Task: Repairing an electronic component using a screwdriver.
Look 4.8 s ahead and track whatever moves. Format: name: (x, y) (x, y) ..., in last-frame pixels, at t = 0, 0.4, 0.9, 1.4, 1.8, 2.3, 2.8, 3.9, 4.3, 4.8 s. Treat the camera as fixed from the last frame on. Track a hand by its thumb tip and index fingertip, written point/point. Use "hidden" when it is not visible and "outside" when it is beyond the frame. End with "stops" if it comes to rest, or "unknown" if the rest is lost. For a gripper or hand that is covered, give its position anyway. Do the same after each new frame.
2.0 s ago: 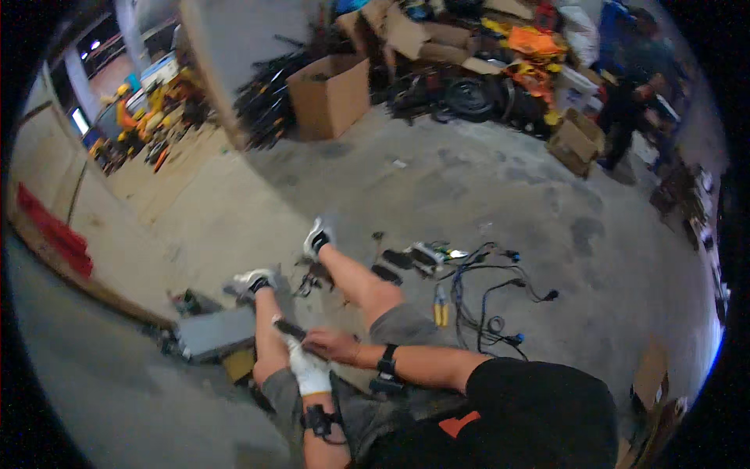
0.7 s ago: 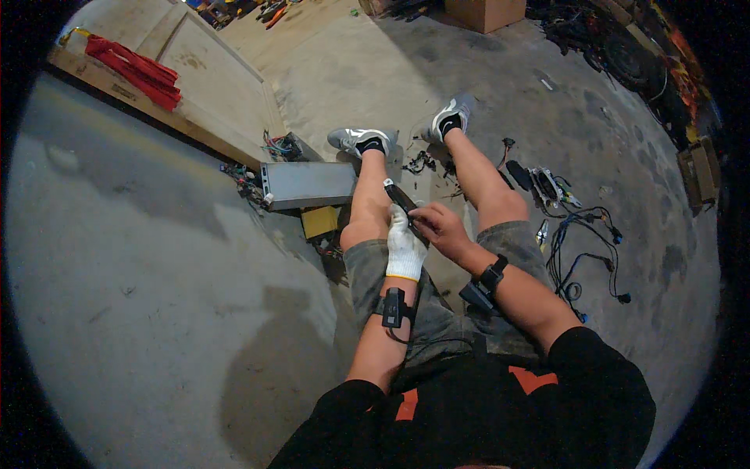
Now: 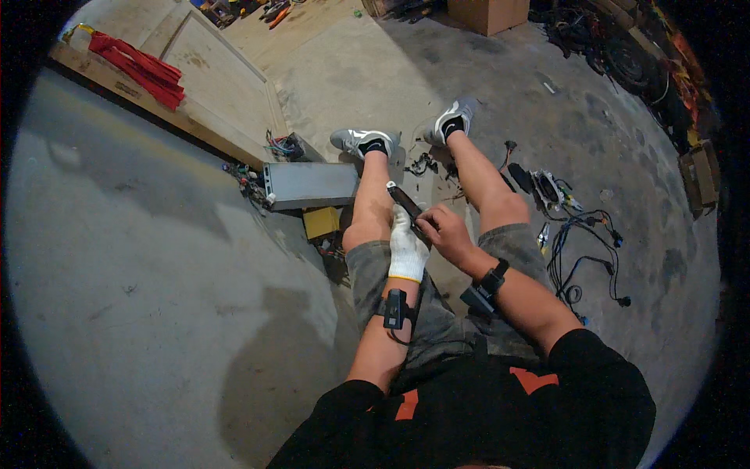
black oblong electronic component: (405, 203) (403, 204) (402, 206) (406, 209) (412, 213) (418, 215) (418, 215) (407, 222) (406, 225) (402, 225)
red and black screwdriver: hidden hidden hidden hidden (471, 214) (470, 202) (468, 203) (454, 199) (446, 198) (447, 194)
left hand: (392, 208)/(414, 206) (391, 209)/(413, 208) (388, 211)/(411, 209) (386, 208)/(410, 206) (392, 207)/(423, 207) (396, 206)/(428, 215) (398, 205)/(424, 215) (386, 214)/(415, 221) (385, 218)/(411, 221) (384, 217)/(405, 221)
right hand: (421, 224)/(423, 219) (419, 226)/(421, 221) (415, 232)/(414, 225) (419, 228)/(418, 221) (499, 168)/(490, 176) (509, 170)/(500, 179) (507, 171)/(498, 178) (477, 174)/(475, 171) (449, 189)/(460, 163) (470, 173)/(465, 162)

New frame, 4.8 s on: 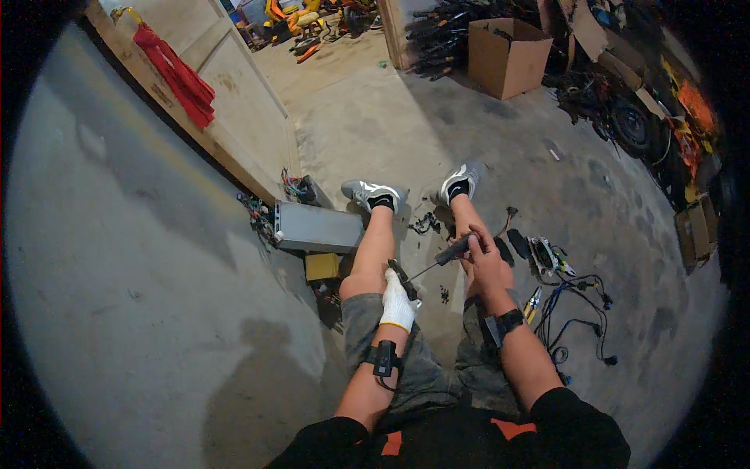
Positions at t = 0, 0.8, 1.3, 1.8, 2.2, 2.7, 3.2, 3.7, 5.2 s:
red and black screwdriver: (449, 254) (466, 247) (462, 248) stops
left hand: (386, 269)/(405, 276) (400, 259)/(408, 261) stops
right hand: (473, 237)/(470, 226) (496, 229)/(489, 220) (490, 230)/(486, 220) (490, 229)/(483, 220) (485, 232)/(482, 225) (488, 230)/(482, 224) (490, 230)/(480, 225) (482, 234)/(478, 230) (485, 234)/(482, 223)

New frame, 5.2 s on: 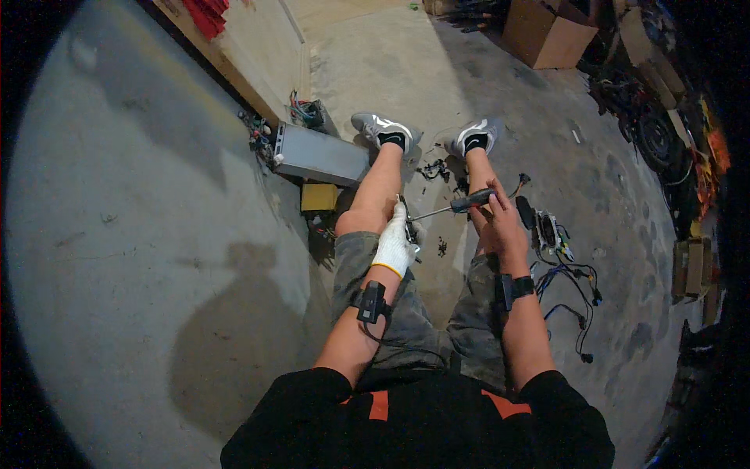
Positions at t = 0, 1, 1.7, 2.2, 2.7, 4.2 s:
black oblong electronic component: (409, 224) (402, 224) (405, 224) (407, 224) (410, 228) (386, 229)
red and black screwdriver: (464, 204) (457, 205) (460, 204) (461, 207) (465, 208) (444, 212)
left hand: (397, 203)/(407, 217) (392, 204)/(402, 216) (395, 205)/(404, 220) (397, 204)/(405, 216) (405, 208)/(412, 218) (381, 208)/(391, 217)
right hand: (492, 193)/(490, 180) (490, 190)/(486, 179) (480, 200)/(483, 187) (483, 197)/(485, 199) (475, 196)/(484, 186) (463, 202)/(469, 215)

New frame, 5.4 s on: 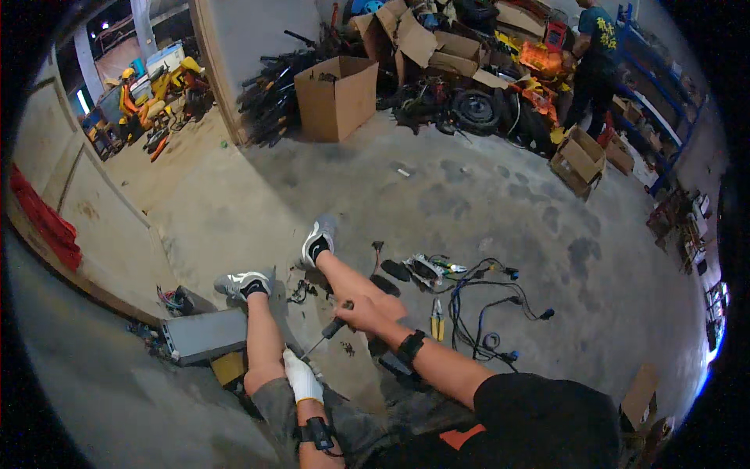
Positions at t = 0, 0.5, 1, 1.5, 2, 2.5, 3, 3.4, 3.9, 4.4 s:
black oblong electronic component: (301, 359) (307, 361) (312, 364) (312, 361) (334, 360) (335, 361) (336, 361) (315, 347) (316, 354) (316, 353)
red and black screwdriver: (334, 327) (332, 323) (335, 329) (338, 326) (334, 329) (315, 371) (319, 362) (317, 352) (341, 424) (358, 436)
left hand: (285, 351)/(303, 356) (285, 347)/(307, 356) (298, 350)/(314, 356) (297, 351)/(311, 360) (320, 347)/(337, 354) (325, 349)/(341, 356) (324, 347)/(341, 349) (295, 342)/(319, 339) stops
right hand: (336, 311)/(341, 315) (336, 313)/(330, 303) (335, 311)/(335, 317) (337, 302)/(337, 312) (318, 345)/(309, 338) (297, 381)/(288, 377) (305, 325)/(298, 324) (308, 320)/(300, 323) outside outside

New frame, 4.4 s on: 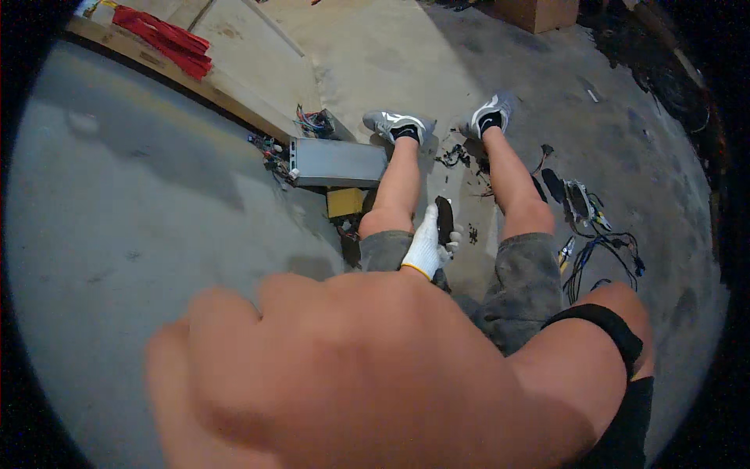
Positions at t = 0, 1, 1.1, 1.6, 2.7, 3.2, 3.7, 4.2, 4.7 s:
black oblong electronic component: (444, 220) (441, 220) (449, 217) (451, 212) (433, 210) (436, 207) (444, 203) (456, 209) (457, 209)
red and black screwdriver: (486, 354) (476, 377) (492, 370) hidden hidden hidden (476, 234) hidden hidden
left hand: (429, 205)/(452, 213) (435, 204)/(453, 216) (438, 200)/(454, 215) (438, 198)/(456, 207) (415, 200)/(435, 202) (417, 199)/(438, 198) (425, 192)/(448, 189) (440, 199)/(458, 197) (443, 199)/(458, 195)
right hand: (340, 375)/(368, 360) (342, 435)/(358, 408) (340, 466)/(355, 433) (334, 290)/(371, 292) (474, 229)/(486, 225) (457, 189)/(459, 187) (460, 192)/(459, 186) (457, 205)/(457, 197) (459, 204)/(459, 197)

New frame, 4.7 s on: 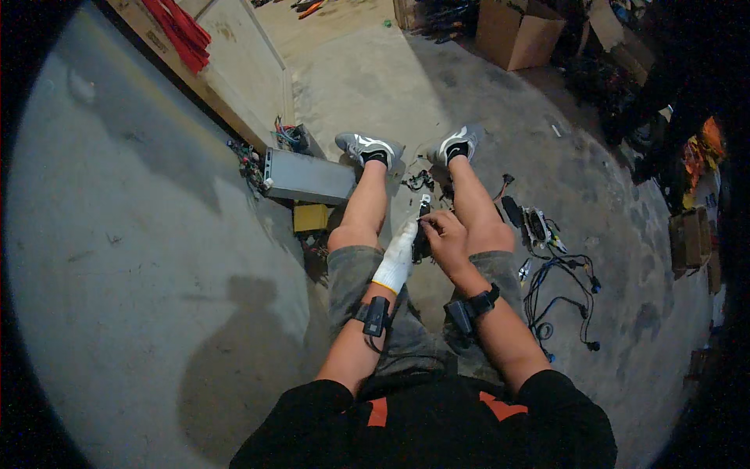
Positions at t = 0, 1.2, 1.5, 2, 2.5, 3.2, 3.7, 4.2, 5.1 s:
black oblong electronic component: (422, 230) (430, 238) (425, 241) (419, 241) (414, 237) (427, 245) (422, 244) (411, 244) (409, 248)
red and black screwdriver: hidden (454, 256) (450, 255) (473, 236) (487, 219) (481, 221) (472, 215) (458, 212) (450, 209)
left hand: (409, 220)/(423, 217) (418, 221)/(434, 228) (412, 220)/(433, 230) (407, 218)/(432, 227) (399, 215)/(424, 224) (415, 220)/(439, 235) (410, 221)/(428, 239) (400, 222)/(417, 244) (398, 224)/(413, 244)
right hand: (425, 225)/(426, 218) (429, 231)/(437, 212) (423, 234)/(433, 215) (496, 196)/(489, 200) (524, 201)/(519, 205) (522, 202)/(514, 206) (505, 198)/(499, 197) (478, 196)/(482, 185) (475, 195)/(478, 180)

